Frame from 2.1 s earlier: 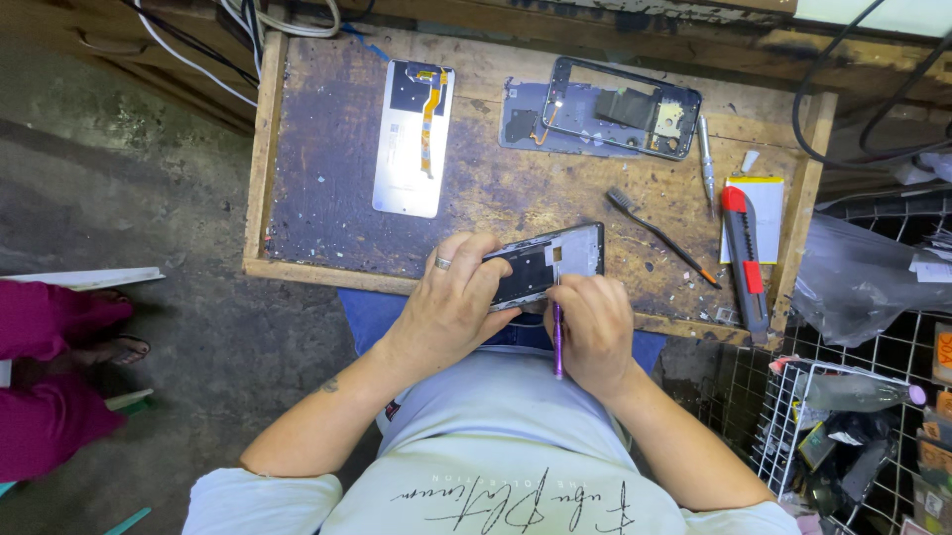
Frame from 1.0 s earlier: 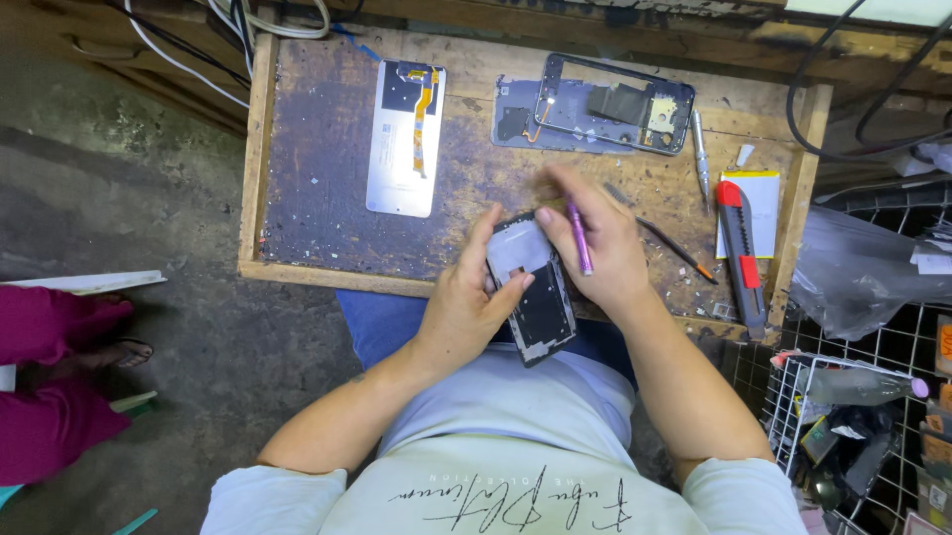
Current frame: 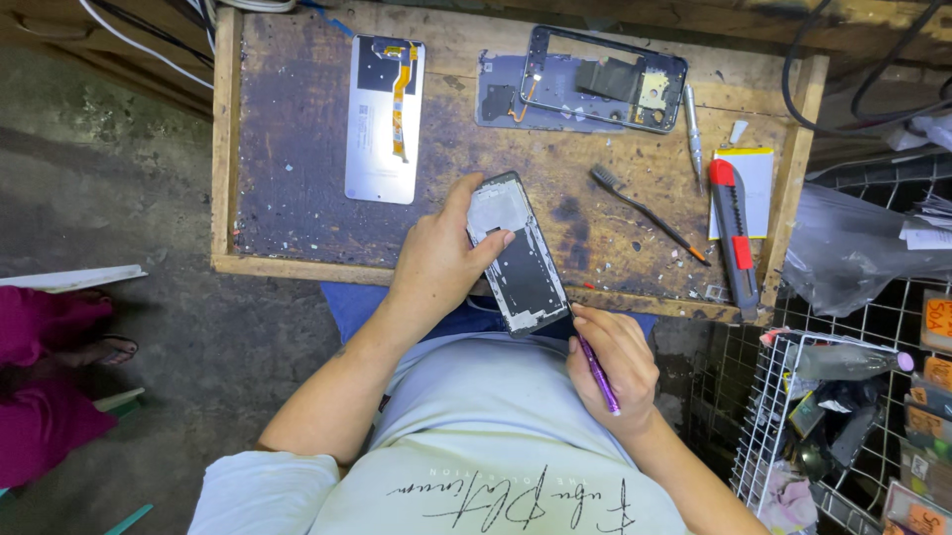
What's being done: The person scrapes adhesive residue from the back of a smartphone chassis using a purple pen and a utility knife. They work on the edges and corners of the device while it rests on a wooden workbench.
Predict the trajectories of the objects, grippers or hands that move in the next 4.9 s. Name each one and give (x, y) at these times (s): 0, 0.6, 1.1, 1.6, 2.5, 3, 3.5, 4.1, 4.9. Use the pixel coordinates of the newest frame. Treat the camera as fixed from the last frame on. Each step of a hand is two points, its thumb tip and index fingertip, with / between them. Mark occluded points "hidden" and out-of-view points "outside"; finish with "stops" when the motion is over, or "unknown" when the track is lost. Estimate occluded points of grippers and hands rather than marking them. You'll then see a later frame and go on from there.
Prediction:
purple pen-shaped scraper: (597, 369) (590, 374) (593, 373) (596, 373) (589, 361) (585, 358) (571, 321) (567, 306) (566, 325)
right hand: (573, 338)/(581, 319) (568, 334)/(573, 318) (571, 334)/(577, 318) (574, 333)/(581, 320) (569, 321)/(576, 311) (560, 315)/(568, 302) (548, 291)/(551, 275) (545, 281)/(546, 262) (549, 300)/(545, 275)

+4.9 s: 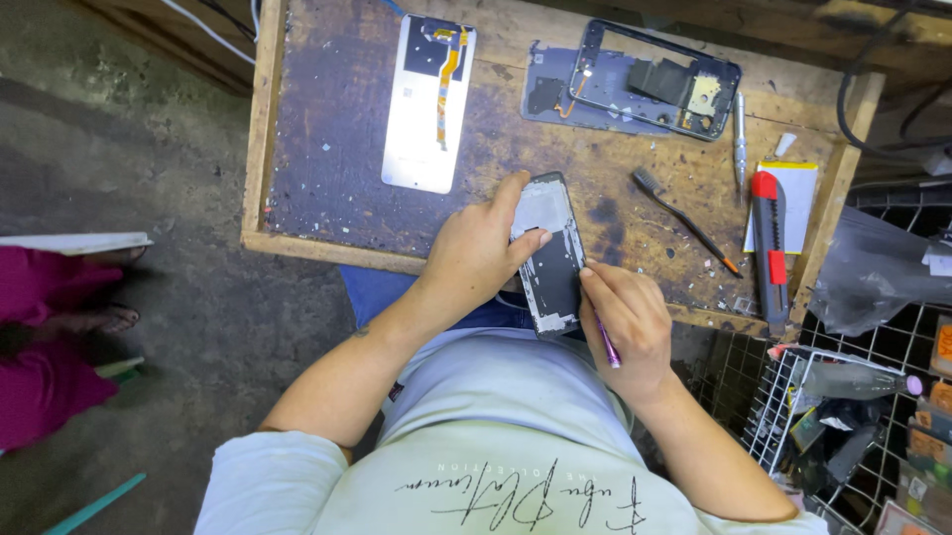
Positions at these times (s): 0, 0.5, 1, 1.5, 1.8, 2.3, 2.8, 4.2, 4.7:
purple pen-shaped scraper: (604, 330) (598, 343) (594, 334) (608, 334) (604, 328) (606, 328) (611, 315) (617, 314) (610, 323)
right hand: (587, 304)/(588, 278) (584, 302)/(582, 275) (583, 302)/(580, 274) (589, 297)/(597, 286) (583, 293)/(594, 286) (582, 283)/(595, 289) (586, 277)/(598, 285) (587, 275)/(600, 280) (585, 290)/(598, 285)

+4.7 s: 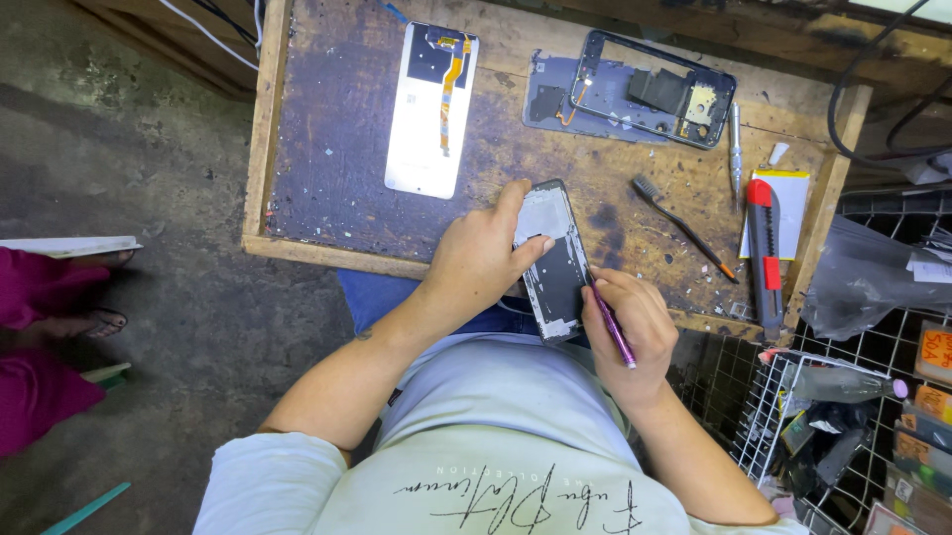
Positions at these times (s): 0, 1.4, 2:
purple pen-shaped scraper: (611, 324) (590, 325) (589, 319)
right hand: (586, 291)/(600, 287) (579, 296)/(575, 272) (579, 292)/(573, 272)

